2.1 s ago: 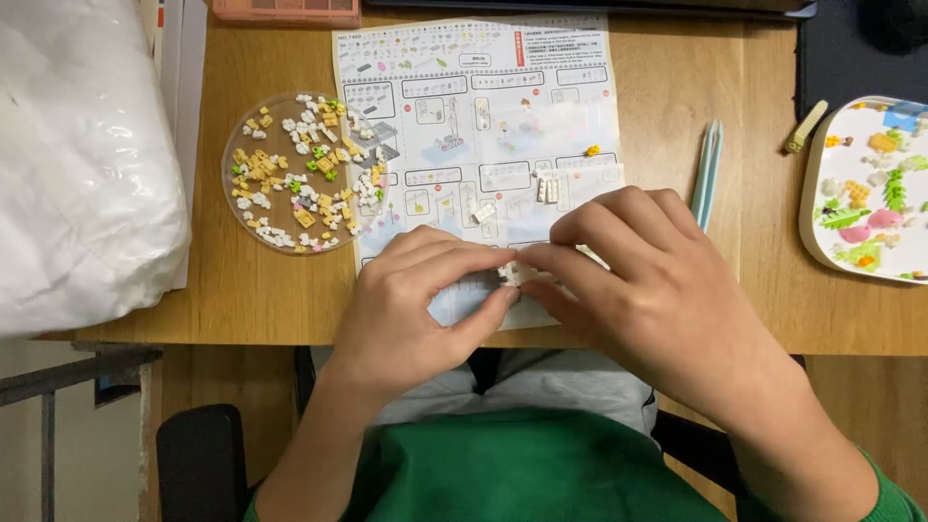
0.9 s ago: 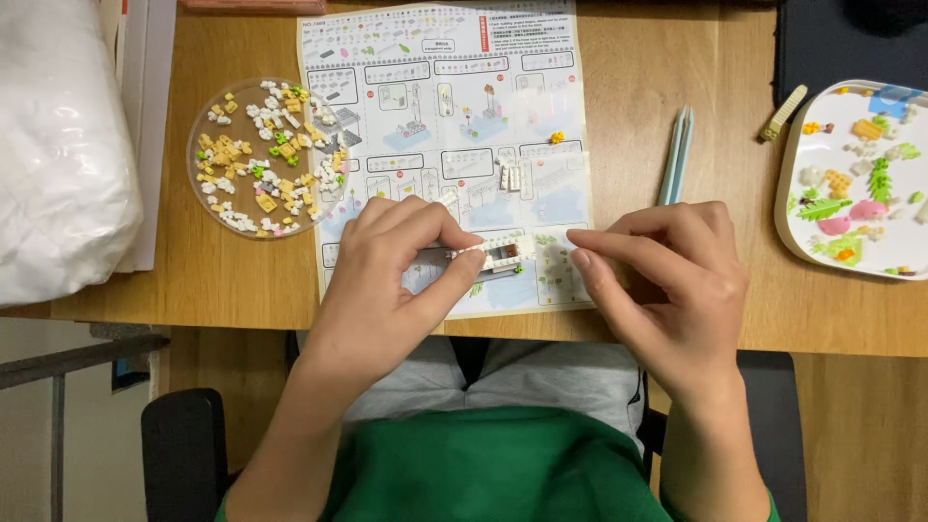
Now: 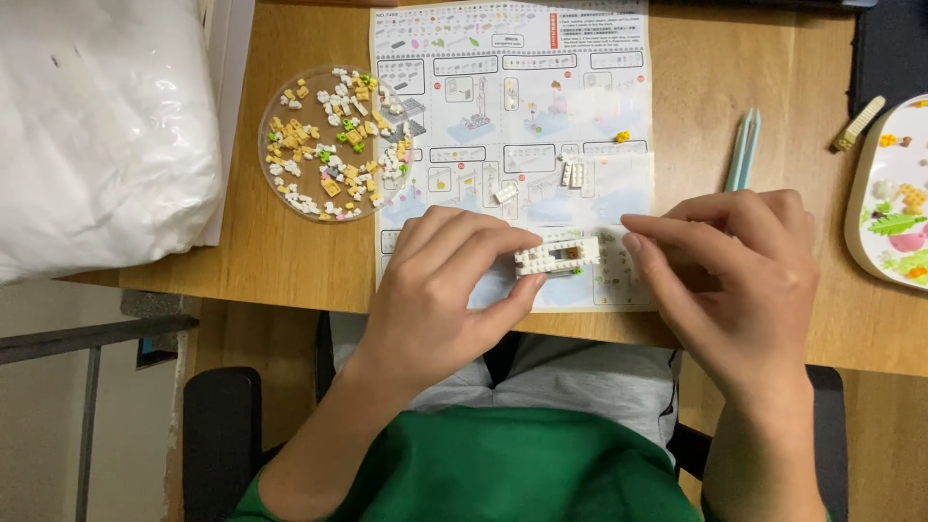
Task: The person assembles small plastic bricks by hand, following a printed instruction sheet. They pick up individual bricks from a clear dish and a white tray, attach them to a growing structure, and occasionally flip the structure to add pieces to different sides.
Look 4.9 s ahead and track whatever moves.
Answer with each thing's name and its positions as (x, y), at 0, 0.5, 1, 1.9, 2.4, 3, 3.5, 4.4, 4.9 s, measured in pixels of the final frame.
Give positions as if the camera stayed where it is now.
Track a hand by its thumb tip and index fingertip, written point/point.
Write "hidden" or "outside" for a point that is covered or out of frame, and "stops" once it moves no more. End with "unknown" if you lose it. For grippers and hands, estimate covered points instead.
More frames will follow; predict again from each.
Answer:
white brick house model: (557, 258) (546, 266) (553, 260) (562, 242) (563, 241) (551, 253) (470, 274) (573, 236) (573, 236)
small white brick: (577, 174) (574, 178) (606, 239) (568, 239) (566, 237) hidden hidden hidden hidden
wide white brick plate: (505, 193) (505, 193) (505, 193) (505, 193) (505, 193) (505, 193) (498, 195) (628, 218) (641, 235)
left hand: (540, 271)/(530, 247) (528, 276)/(521, 257) (533, 270)/(530, 248) (545, 254)/(548, 230) (547, 256)/(552, 227) (538, 268)/(537, 240) (444, 278)/(454, 265) (548, 242)/(561, 231) (551, 246)/(564, 235)
right hand: (634, 230)/(632, 219) (576, 193)/(582, 160) (613, 242)/(620, 231) (570, 245)/(576, 225) (573, 243)/(578, 223) (591, 246)/(574, 195) (505, 200)/(512, 185) (636, 222)/(638, 206) (641, 245)/(647, 216)

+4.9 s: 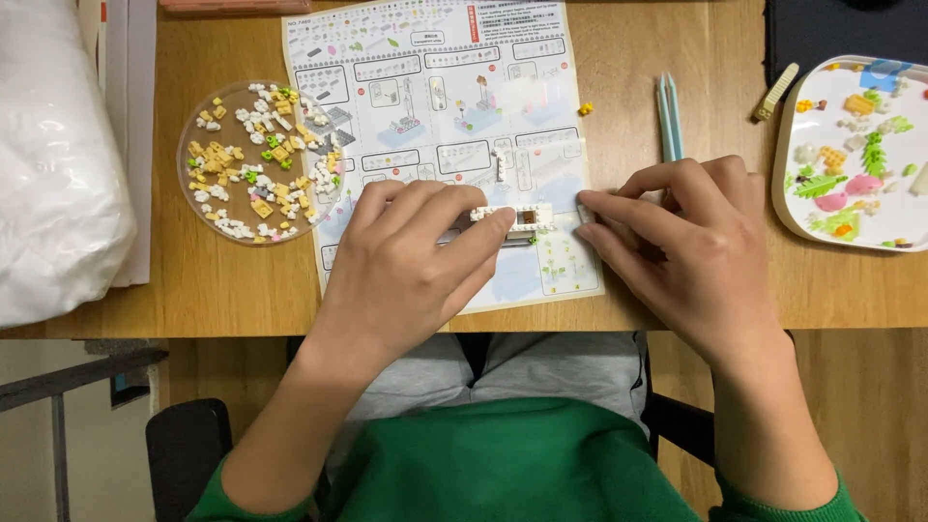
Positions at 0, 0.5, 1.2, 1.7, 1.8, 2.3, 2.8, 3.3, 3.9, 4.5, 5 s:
white brick house model: (515, 222) (518, 219) (508, 219) (508, 223) (515, 221) (516, 222) (520, 218) (496, 230) (488, 233) stops
wide white brick plate: (584, 213) (584, 217) (525, 213) (524, 219) hidden hidden hidden hidden hidden hidden hidden
narrow white brick: (502, 167) (502, 167) (502, 167) (502, 167) (502, 167) (502, 167) (502, 167) (502, 167) (517, 166) (506, 228) (507, 227)
left hand: (495, 234)/(506, 221) (503, 224)/(492, 229) (503, 235)/(503, 205) (502, 238)/(502, 211) (504, 237)/(500, 210) (505, 239)/(529, 218) (511, 232)/(528, 218) (480, 238)/(484, 239) (475, 242)/(476, 235) (479, 245)/(483, 228) (477, 245)/(481, 228)
right hand: (585, 223)/(586, 193) (585, 221)/(586, 200) (530, 217)/(530, 194) (532, 236)/(523, 192) (557, 234)/(565, 163) (613, 200)/(613, 183) (618, 198)/(617, 184) (603, 189)/(595, 170) (518, 178)/(526, 156) (512, 231)/(517, 210) (509, 234)/(510, 217)

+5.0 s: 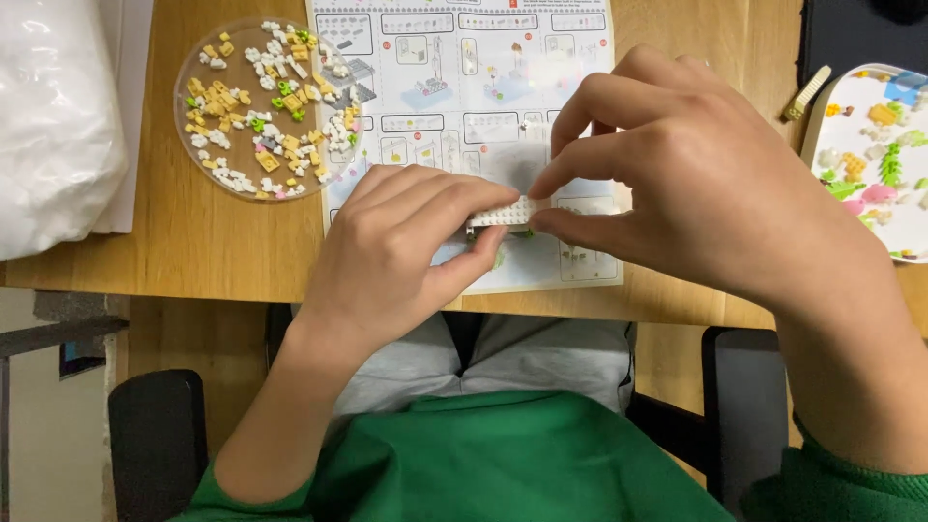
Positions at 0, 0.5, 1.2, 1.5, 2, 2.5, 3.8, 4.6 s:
white brick house model: (509, 213) (512, 214) (506, 221) (511, 220) (518, 210) (508, 211) (527, 215) (518, 216)
tiny white brick: (523, 126) (523, 126) (523, 126) (523, 126) (515, 129) (656, 208) (585, 223) (570, 218)
left hand: (500, 224)/(507, 206) (501, 229)/(514, 208) (513, 231)/(521, 224) (515, 227)/(522, 221) (513, 220)/(502, 223) (513, 224)/(532, 214) (533, 218)/(540, 204) (532, 236)/(516, 198)
right hand: (536, 215)/(538, 197) (581, 222)/(599, 159) (663, 183)/(668, 184) (623, 186)/(622, 177) (522, 125)/(534, 116) (666, 206)/(668, 203) (597, 221)/(600, 213) (580, 215)/(584, 206)

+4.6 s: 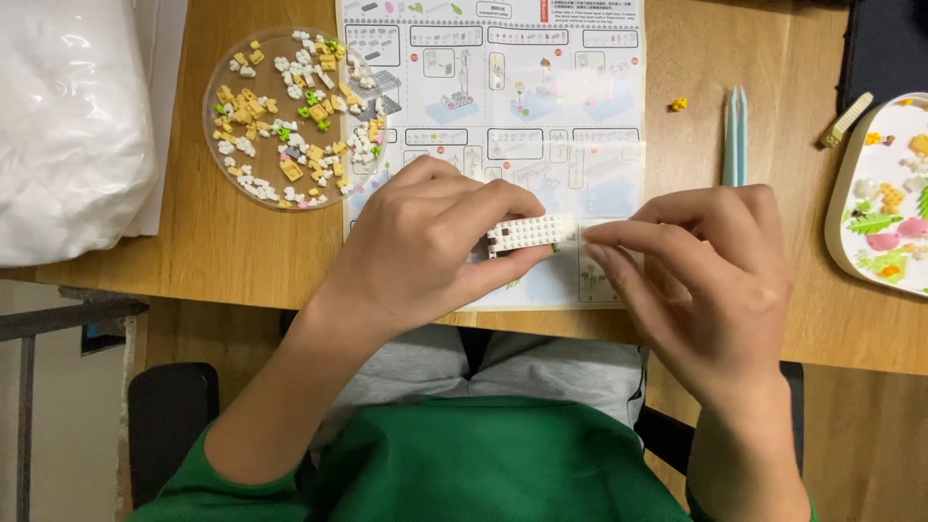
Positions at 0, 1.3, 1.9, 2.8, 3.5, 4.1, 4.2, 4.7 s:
white brick house model: (531, 233) (533, 239) (530, 236) (524, 241) (533, 238) (419, 110) stops
tiny white brick: (584, 238) (582, 250) (560, 246) (560, 250) hidden hidden hidden hidden
small orange-yellow brick piece: (679, 104) (679, 104) (679, 104) (679, 104) (679, 104) (679, 104) (675, 125) (735, 115)
left hand: (545, 253)/(530, 216) (548, 254)/(537, 222) (543, 251)/(535, 221) (543, 253)/(529, 228) (549, 255)/(537, 223) (447, 119)/(418, 72) (443, 118)/(417, 74) (451, 118)/(421, 83)
right hand: (595, 235)/(599, 227) (600, 264)/(600, 252) (580, 229)/(577, 231) (575, 267)/(560, 251) (578, 246)/(575, 257) (688, 125)/(685, 88) (686, 124)/(675, 102) (736, 118)/(744, 99)

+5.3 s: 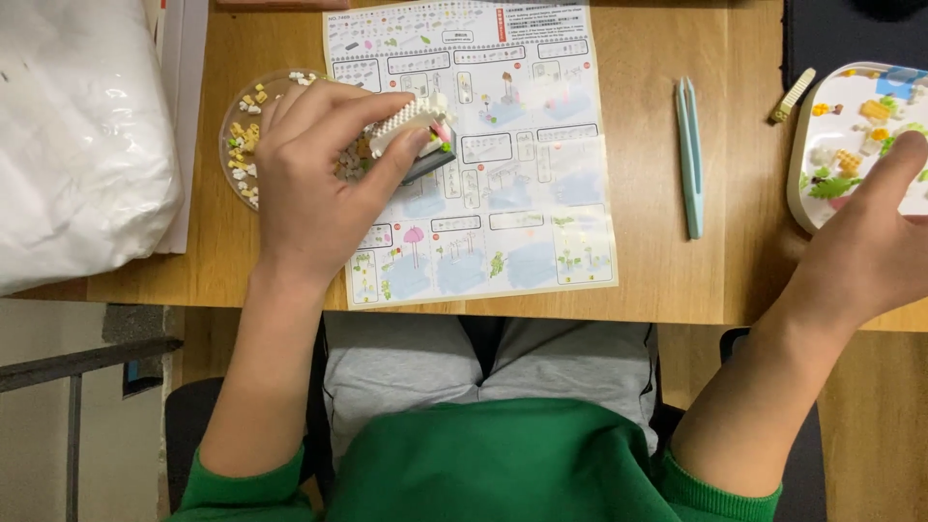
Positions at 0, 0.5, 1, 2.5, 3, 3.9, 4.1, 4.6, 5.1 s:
white brick house model: (413, 133) (515, 95) outside (539, 27) (486, 99) (432, 95) stops
clear round dish of bricks: (291, 142) (291, 142) (291, 142) (291, 142) (291, 142) (284, 138) (281, 137) (271, 88) (265, 81)
left hand: (427, 132)/(405, 107) (536, 102)/(533, 52) (541, 68)/outside (523, 78)/outside (255, 206)/(246, 196) (235, 215)/(236, 209) (232, 213)/(233, 207) (217, 211)/(222, 203) (224, 208)/(229, 199)
right hand: (916, 144)/(870, 177) (552, 134)/(549, 11) (603, 25)/outside (550, 53)/(563, 0) (502, 129)/(506, 74) (296, 243)/(228, 50) (282, 227)/(224, 48) (265, 175)/(226, 1) (255, 166)/outside

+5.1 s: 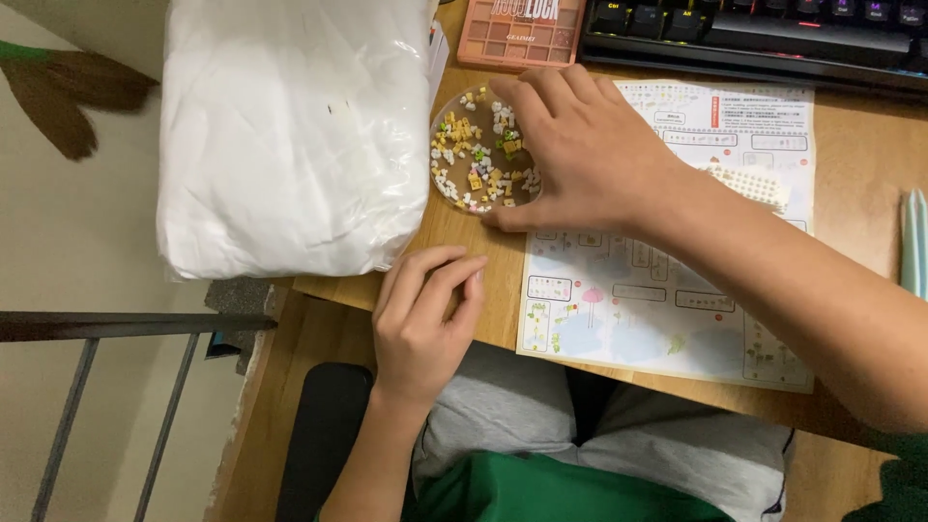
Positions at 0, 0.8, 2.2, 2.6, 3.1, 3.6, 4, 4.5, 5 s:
left hand: (468, 261)/(480, 256) (475, 261)/(487, 256) (476, 272)/(489, 267) (477, 265)/(489, 259) (472, 264)/(483, 258) (465, 262)/(471, 261) (469, 266)/(479, 266) (462, 267)/(472, 264) (456, 265)/(456, 261)
right hand: (484, 225)/(495, 84) (463, 136)/(469, 103) (433, 95)/(451, 63) (528, 84)/(556, 42) (582, 104)/(576, 57) outside (600, 137)/(595, 90) (507, 64)/outside (495, 65)/(494, 4)

